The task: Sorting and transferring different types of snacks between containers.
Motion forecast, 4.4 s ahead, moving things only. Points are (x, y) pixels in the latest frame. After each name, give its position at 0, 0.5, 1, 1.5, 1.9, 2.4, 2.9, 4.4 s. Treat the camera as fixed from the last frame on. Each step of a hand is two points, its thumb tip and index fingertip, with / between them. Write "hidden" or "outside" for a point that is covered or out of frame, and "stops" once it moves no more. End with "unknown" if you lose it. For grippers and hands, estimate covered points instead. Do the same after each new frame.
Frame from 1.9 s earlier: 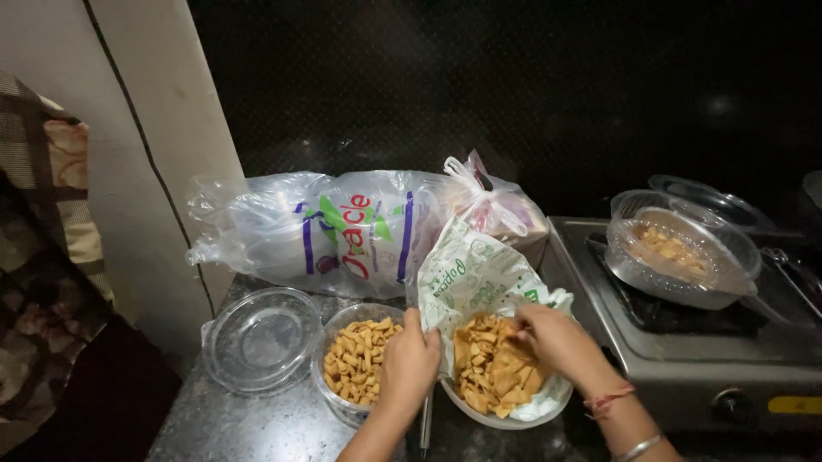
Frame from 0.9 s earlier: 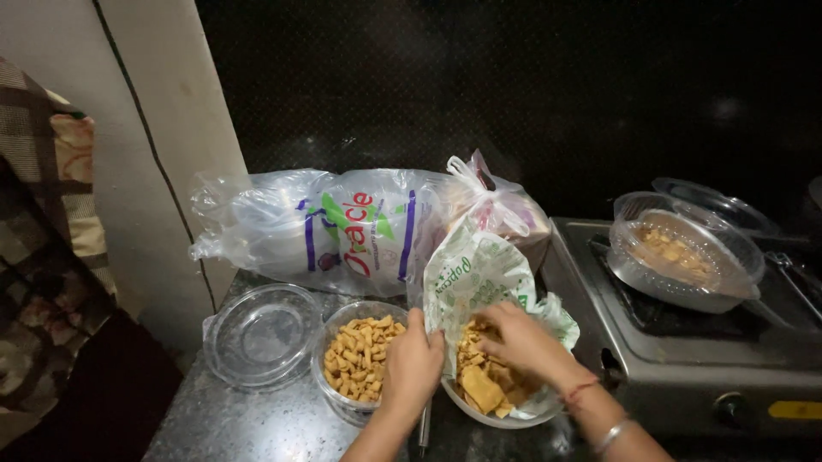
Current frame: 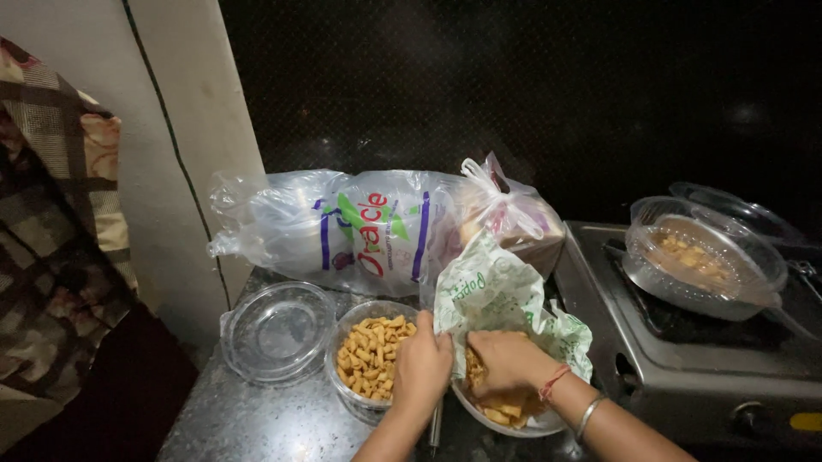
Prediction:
handful of small fried snack sticks: hidden (477, 362) (497, 338) (512, 333) (503, 344) (496, 347) hidden hidden
left hand: (444, 333)/(431, 324) (443, 331)/(429, 325) (446, 315)/(427, 308) (478, 316)/(496, 316) (470, 324)/(494, 325) (473, 323)/(487, 328) (544, 338)/(547, 327) (325, 327)/(350, 319)
right hand: (475, 392)/(476, 344) (472, 386)/(463, 359) (499, 303)/(474, 323) (527, 306)/(505, 307) (535, 310)/(509, 306) (548, 312)/(517, 297) (542, 326)/(511, 313) (400, 338)/(395, 331)

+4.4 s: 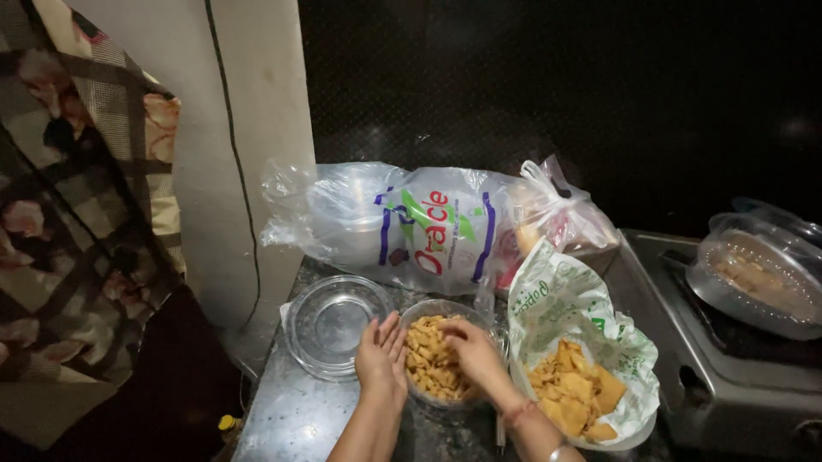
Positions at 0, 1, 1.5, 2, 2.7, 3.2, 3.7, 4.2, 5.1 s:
bunch of large flat fried crackers: (581, 398) (581, 398) (581, 398) (581, 398) (581, 398) (582, 313) (551, 309) (533, 315) (561, 327)
left hand: (371, 324)/(392, 316) (369, 325)/(395, 315) (357, 324)/(392, 315) (390, 322)/(408, 312) (515, 343)/(487, 322) (572, 318)/(553, 300) (547, 294)/(559, 299) (534, 303)/(539, 303) (538, 293)/(566, 308)
right hand: (449, 335)/(442, 328) (425, 358)/(428, 324) (434, 368)/(432, 347) (572, 353)/(573, 331) (556, 413)/(554, 372) (585, 325)/(581, 315) (588, 305)/(579, 289) (606, 419)/(569, 368) (578, 317)/(574, 304)

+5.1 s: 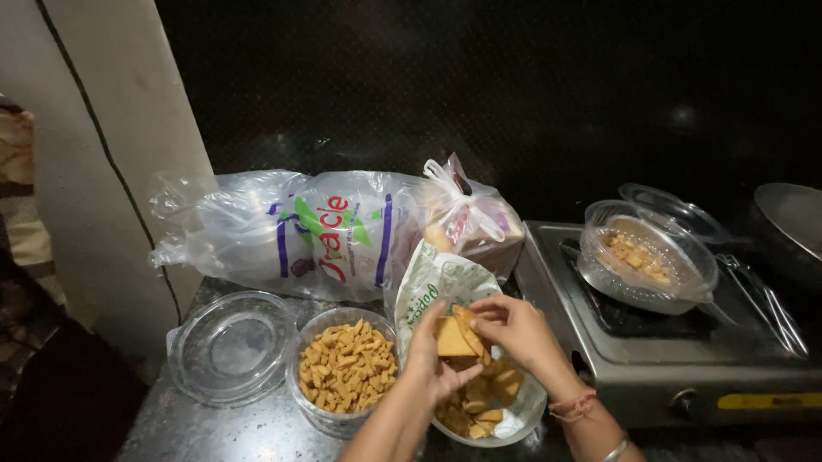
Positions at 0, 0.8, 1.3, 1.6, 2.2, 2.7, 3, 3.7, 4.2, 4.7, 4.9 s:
left hand: (437, 301)/(468, 314) (454, 316)/(456, 314) (458, 322)/(454, 316) (459, 324)/(453, 319) (457, 326)/(447, 317) (459, 327)/(449, 319) (449, 311)/(471, 318) (455, 304)/(469, 308) (453, 306)/(457, 306) stops
right hand: (474, 324)/(474, 310) (488, 383)/(472, 335) (488, 372)/(472, 348) (487, 374)/(476, 353) (503, 322)/(506, 315) (505, 301)/(511, 285) (465, 325)/(474, 296) (470, 310)/(469, 294) (496, 375)/(499, 344) (514, 373)/(502, 346) (526, 339)/(531, 312)

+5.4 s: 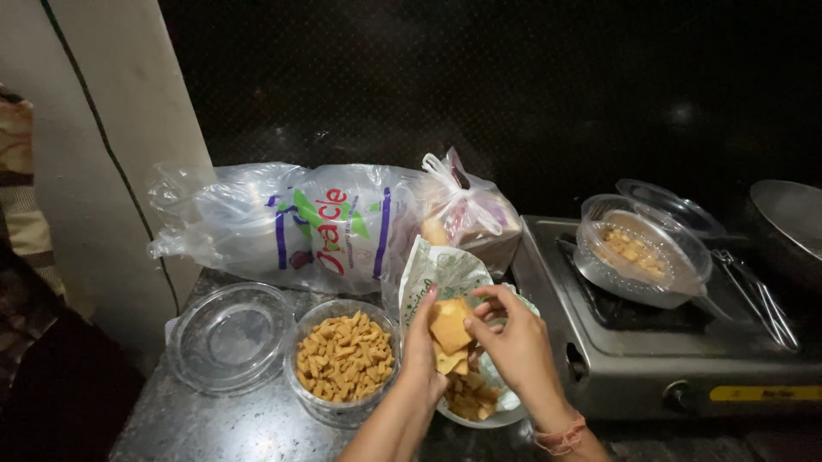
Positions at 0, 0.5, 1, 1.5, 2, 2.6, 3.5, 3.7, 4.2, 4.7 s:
left hand: (425, 290)/(464, 301) (443, 301)/(450, 299) (441, 302)/(449, 301) (441, 303)/(451, 304) (447, 303)/(458, 306) (446, 301)/(462, 308) (438, 298)/(450, 300) (438, 299)/(453, 301) (449, 305)/(458, 307) (460, 307)/(470, 308)
right hand: (467, 323)/(474, 295) (479, 415)/(459, 386) (490, 412)/(475, 379) (486, 409)/(475, 374) (467, 336)/(462, 309) (455, 331)/(459, 298) (460, 408)/(469, 373) (466, 408)/(479, 385) (518, 308)/(513, 290) (480, 308)/(472, 303)

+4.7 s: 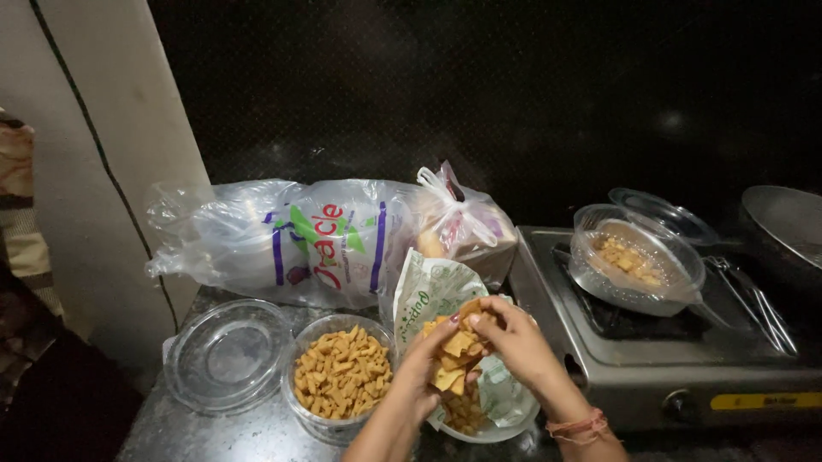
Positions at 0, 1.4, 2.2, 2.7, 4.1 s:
bunch of large flat fried crackers: (456, 349) (454, 349) (450, 336) (443, 332) (453, 337)
left hand: (454, 320)/(465, 321) (452, 317)/(457, 319) (447, 303)/(454, 302) (441, 301)/(444, 301) (445, 304)/(461, 306)
right hand: (474, 321)/(466, 315) (486, 327)/(478, 299) (501, 320)/(492, 309) (478, 395)/(476, 380) (510, 297)/(490, 300)

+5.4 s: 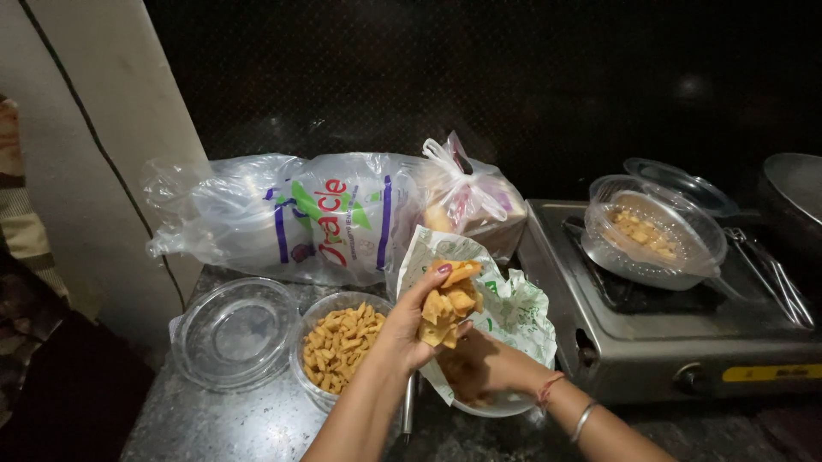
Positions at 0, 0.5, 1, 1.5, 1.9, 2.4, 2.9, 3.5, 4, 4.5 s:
bunch of large flat fried crackers: (450, 303) (435, 296) (410, 296) (279, 307) (258, 318) (277, 314) (281, 312) (327, 310) (310, 306) (309, 307)
handful of small fried snack sticks: hidden (488, 341) (495, 331) (370, 305) (347, 326) hidden hidden hidden hidden hidden
left hand: (442, 272)/(456, 274) (425, 263)/(443, 264) (394, 262)/(414, 259) (260, 276)/(275, 265) (237, 289)/(253, 280) (258, 284)/(276, 278) (263, 284)/(276, 276) (310, 280)/(321, 273) (292, 277)/(307, 270) (290, 278)/(304, 270)
right hand: (464, 387)/(449, 359) (490, 320)/(487, 326) (491, 308)/(477, 317) (363, 274)/(358, 290) (342, 324)/(351, 318) (336, 373)/(349, 332) (426, 304)/(423, 291) (453, 385)/(446, 362) (462, 386)/(454, 369) (476, 396)/(495, 378)

